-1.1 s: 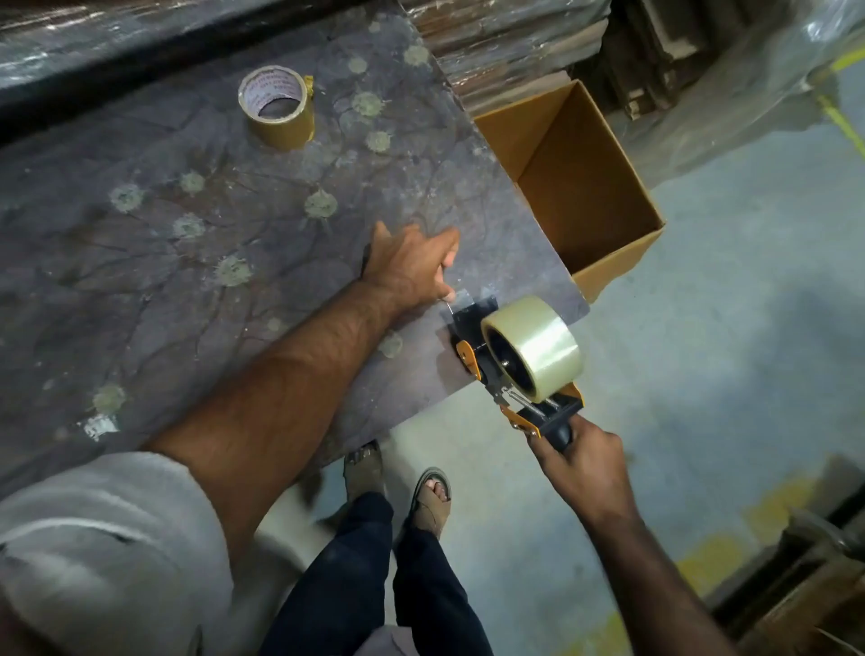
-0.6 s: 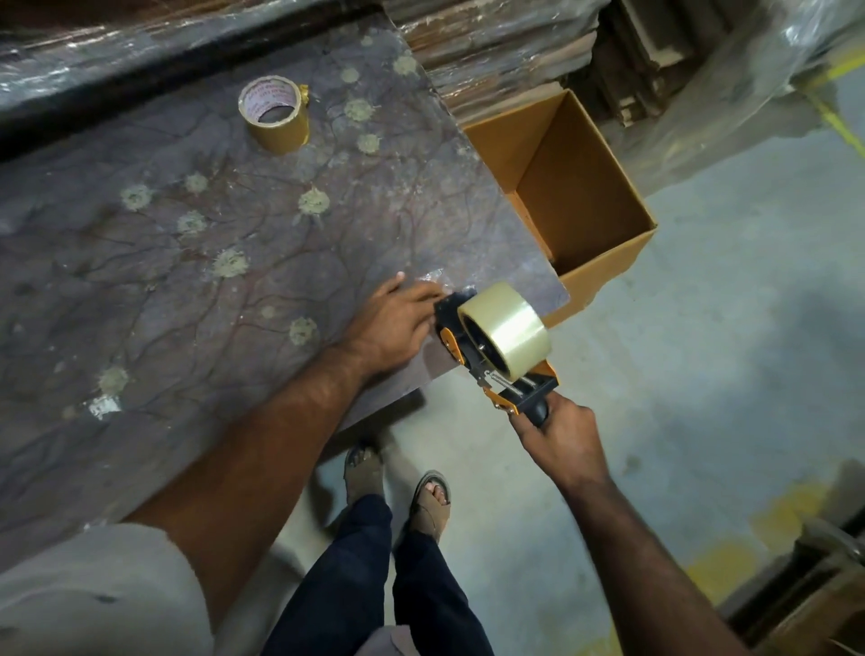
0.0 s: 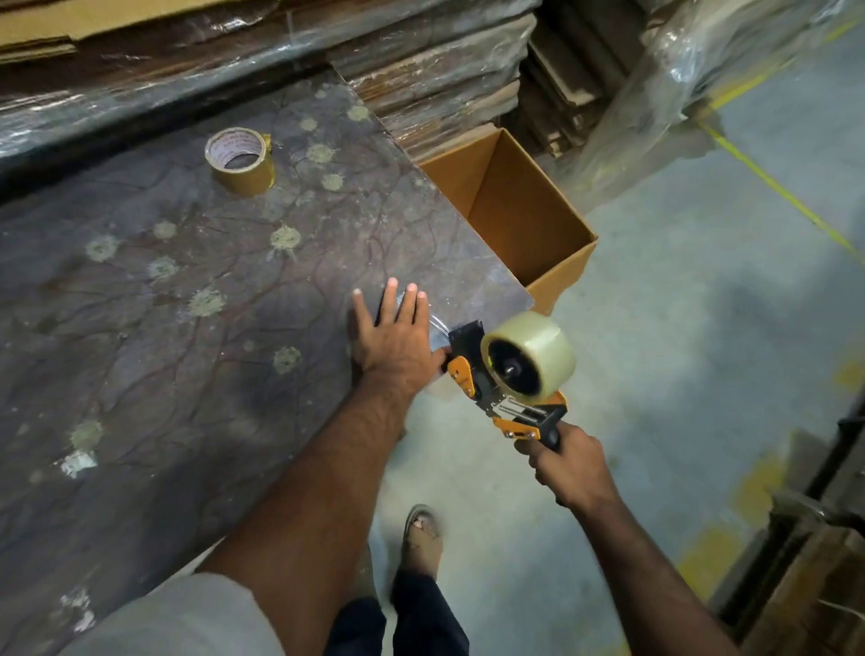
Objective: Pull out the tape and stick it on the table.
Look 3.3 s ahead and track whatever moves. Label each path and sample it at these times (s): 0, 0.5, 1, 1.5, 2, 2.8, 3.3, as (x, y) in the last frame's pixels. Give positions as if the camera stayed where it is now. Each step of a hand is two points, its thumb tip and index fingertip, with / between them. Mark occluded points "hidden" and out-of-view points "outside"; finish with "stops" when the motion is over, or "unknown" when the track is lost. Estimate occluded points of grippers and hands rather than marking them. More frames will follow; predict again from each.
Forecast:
orange tape dispenser with clear tape roll: (514, 383) (531, 396) (531, 402) (526, 432) (539, 351) (160, 287) (305, 187)
left hand: (451, 342)/(419, 289) (470, 358)/(419, 288) (474, 360)/(419, 289) (473, 358)/(421, 290) (449, 318)/(419, 315) outside/(123, 276) (128, 152)/(207, 201)
right hand: (522, 443)/(531, 452) (535, 457)/(543, 465) (532, 470)/(543, 475) (532, 496)/(540, 510) (536, 427)/(542, 438) (332, 319)/(297, 248) (379, 241)/(384, 210)

